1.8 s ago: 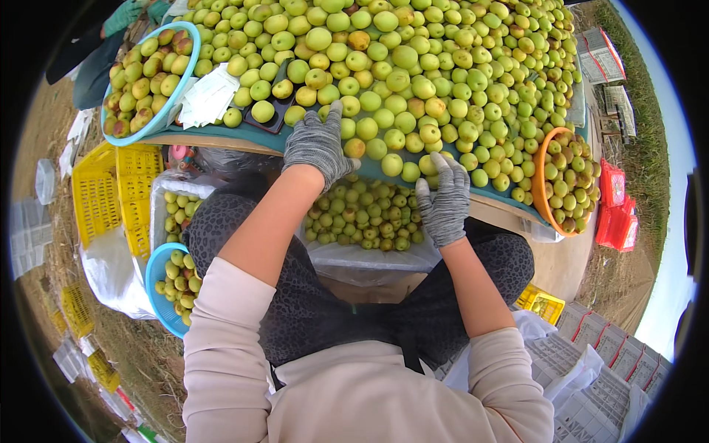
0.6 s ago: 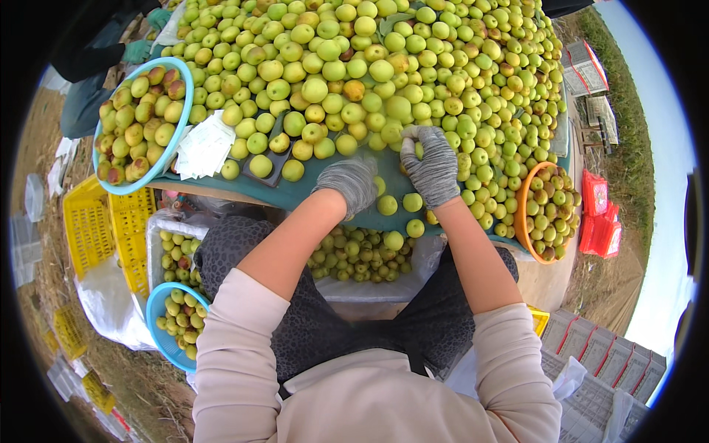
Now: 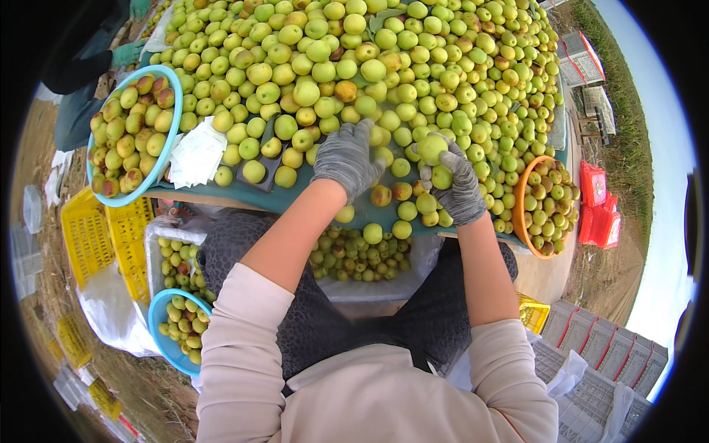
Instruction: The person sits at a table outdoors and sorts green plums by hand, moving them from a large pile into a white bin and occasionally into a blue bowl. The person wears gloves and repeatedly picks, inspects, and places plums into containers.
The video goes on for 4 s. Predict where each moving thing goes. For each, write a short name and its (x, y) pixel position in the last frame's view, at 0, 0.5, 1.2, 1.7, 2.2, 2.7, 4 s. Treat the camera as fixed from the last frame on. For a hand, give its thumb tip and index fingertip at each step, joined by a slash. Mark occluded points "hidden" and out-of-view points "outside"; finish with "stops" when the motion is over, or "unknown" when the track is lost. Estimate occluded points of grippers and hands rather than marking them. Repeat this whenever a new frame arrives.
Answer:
large green plum: (433, 148) (339, 156) hidden hidden hidden hidden hidden
left hand: (382, 162)/(366, 129) (367, 157)/(354, 141) (168, 238)/(152, 233) (372, 206)/(367, 174) (335, 169)/(317, 133) (336, 174)/(317, 140) (356, 180)/(346, 177)
right hand: (445, 154)/(429, 138) (462, 148)/(468, 135) (410, 214)/(413, 194) (379, 230)/(384, 195) (406, 223)/(411, 197) (395, 230)/(402, 204) (441, 163)/(446, 148)

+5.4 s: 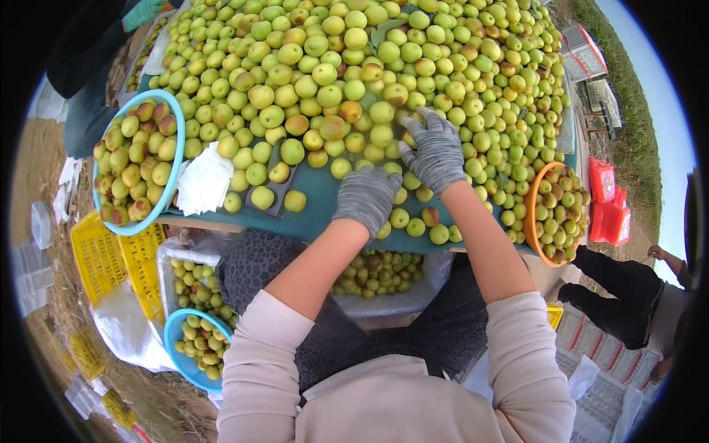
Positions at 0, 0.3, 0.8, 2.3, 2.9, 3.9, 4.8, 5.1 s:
green leaves: hidden hidden (400, 166) (423, 386) (413, 382) hidden hidden hidden
left hand: (388, 199)/(389, 177) (374, 162)/(372, 157) (397, 158)/(401, 152) (425, 311)/(425, 302) (387, 283)/(389, 274) (383, 187)/(361, 153) (372, 164)/(356, 133) (380, 160)/(366, 140)
right hand: (404, 133)/(408, 107) (369, 114)/(376, 98) (401, 184)/(401, 175) (430, 390)/(428, 389) (413, 391)/(416, 391) (424, 222)/(428, 200) (431, 162)/(429, 150) (407, 173)/(411, 152)

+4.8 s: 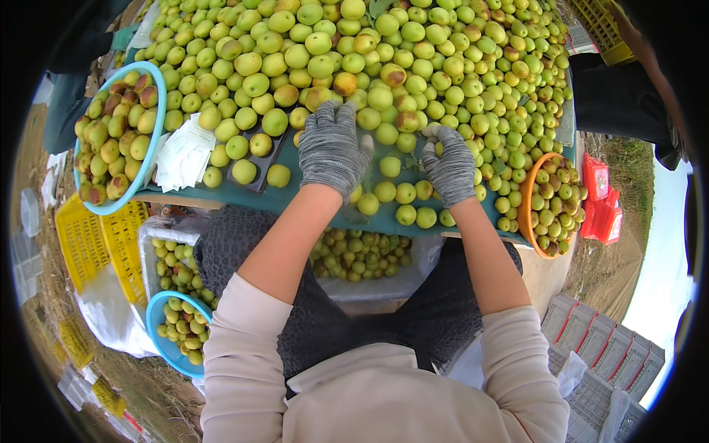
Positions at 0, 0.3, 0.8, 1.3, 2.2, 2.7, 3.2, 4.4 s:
red-blotched plums: hidden hidden hidden (368, 155) (329, 129) (331, 131) (333, 130) (365, 209)
left hand: (363, 140)/(347, 106) (372, 135)/(358, 114) (358, 114)/(359, 117) (371, 115)/(379, 120) (298, 92)/(302, 101) (301, 94)/(303, 101) (306, 91)/(308, 94) (355, 180)/(373, 171)
right hand: (425, 141)/(424, 128) (399, 152)/(405, 130) (397, 81)/(400, 60) (383, 133)/(393, 93) (431, 91)/(472, 77) (427, 97)/(470, 79) (421, 118)/(444, 89) (407, 237)/(410, 215)

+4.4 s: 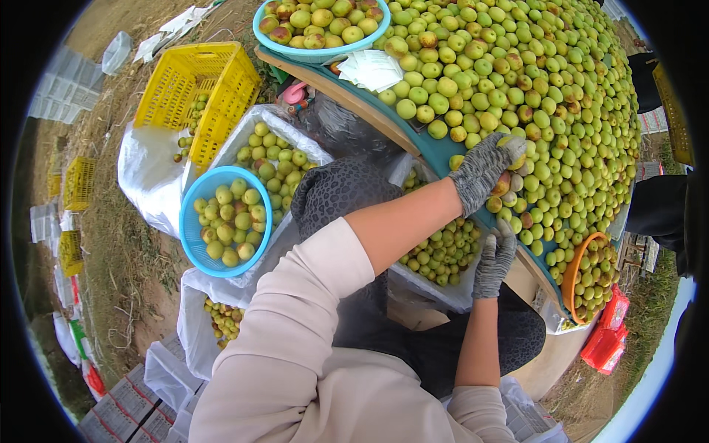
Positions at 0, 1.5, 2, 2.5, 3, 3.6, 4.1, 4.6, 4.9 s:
red-blotched plums: (506, 172) (301, 195) (254, 265) hidden hidden hidden hidden hidden hidden
left hand: (517, 144)/(519, 152) (279, 175)/(296, 179) (243, 271)/(260, 243) (228, 314)/(234, 314) (214, 241)/(195, 229) (457, 196)/(459, 139) (475, 218)/(479, 157) (487, 170)/(487, 137) (496, 190)/(488, 161)
right hand: (492, 237)/(502, 221) (428, 279)/(430, 272) (424, 281)/(424, 274) (421, 283)/(419, 278) (415, 285)/(414, 278) (499, 226)/(529, 210) (512, 208)/(522, 198) (541, 186)/(551, 171) (508, 192)/(520, 176)

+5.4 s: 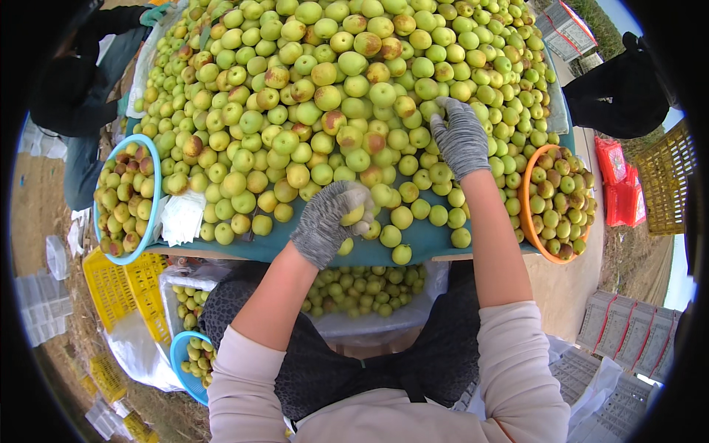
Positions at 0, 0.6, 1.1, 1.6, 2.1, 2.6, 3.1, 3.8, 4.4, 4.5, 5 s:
pair of large yellow-green plums: (352, 213) (361, 200) (314, 181) (291, 179) (283, 186) (301, 223) (201, 350) (210, 301) hidden hidden hidden
reddish yellow plum: hidden hidden hidden hidden hidden hidden (364, 377) (376, 362) (303, 405) (307, 415) hidden
small green plum: hidden hidden hidden hidden hidden (434, 258) (380, 391) (387, 376) (308, 418) (306, 425) (389, 327)
left hand: (360, 189)/(365, 190) (358, 167)/(376, 164) (282, 145)/(313, 153) (254, 146)/(288, 147) (241, 153)/(279, 153) (251, 195)/(272, 181) (167, 352)/(176, 332) (193, 312)/(200, 300) (278, 410)/(296, 379) (290, 407)/(308, 381) (261, 424)/(264, 415)
right hand: (431, 113)/(442, 99) (380, 113)/(382, 91) (363, 134)/(365, 106) (360, 138)/(366, 121) (368, 173)/(366, 152) (425, 230)/(423, 205) (368, 359)/(352, 376) (377, 344)/(360, 361) (313, 423)/(298, 380) (312, 428)/(303, 395) (387, 314)/(385, 316)

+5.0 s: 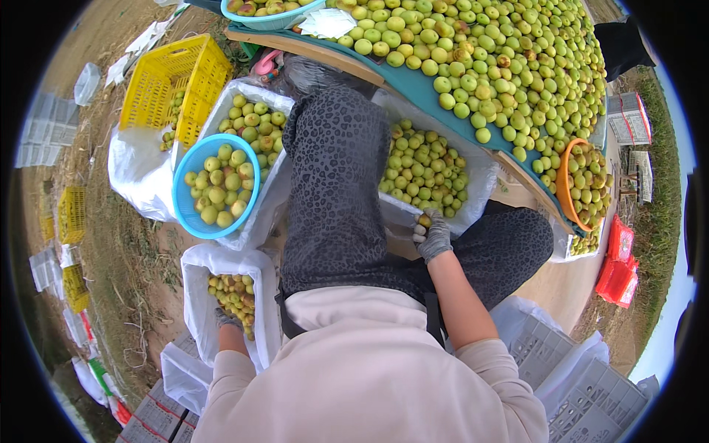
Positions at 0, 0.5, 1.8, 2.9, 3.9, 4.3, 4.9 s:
white paper slip: hidden hidden hidden hidden (338, 22) (334, 22) (323, 7)
left hand: (214, 304)/(222, 298) (188, 199)/(175, 192) (382, 66)/(388, 62) (198, 245)/(216, 250) (332, 35)/(331, 18) (325, 42)/(330, 22) (320, 22)/(314, 8)
right hand: (430, 206)/(425, 209) (440, 186)/(443, 190) (400, 149)/(398, 144) (413, 188)/(413, 176) (443, 363)/(442, 364) (410, 360)/(409, 362) (412, 354)/(411, 354)

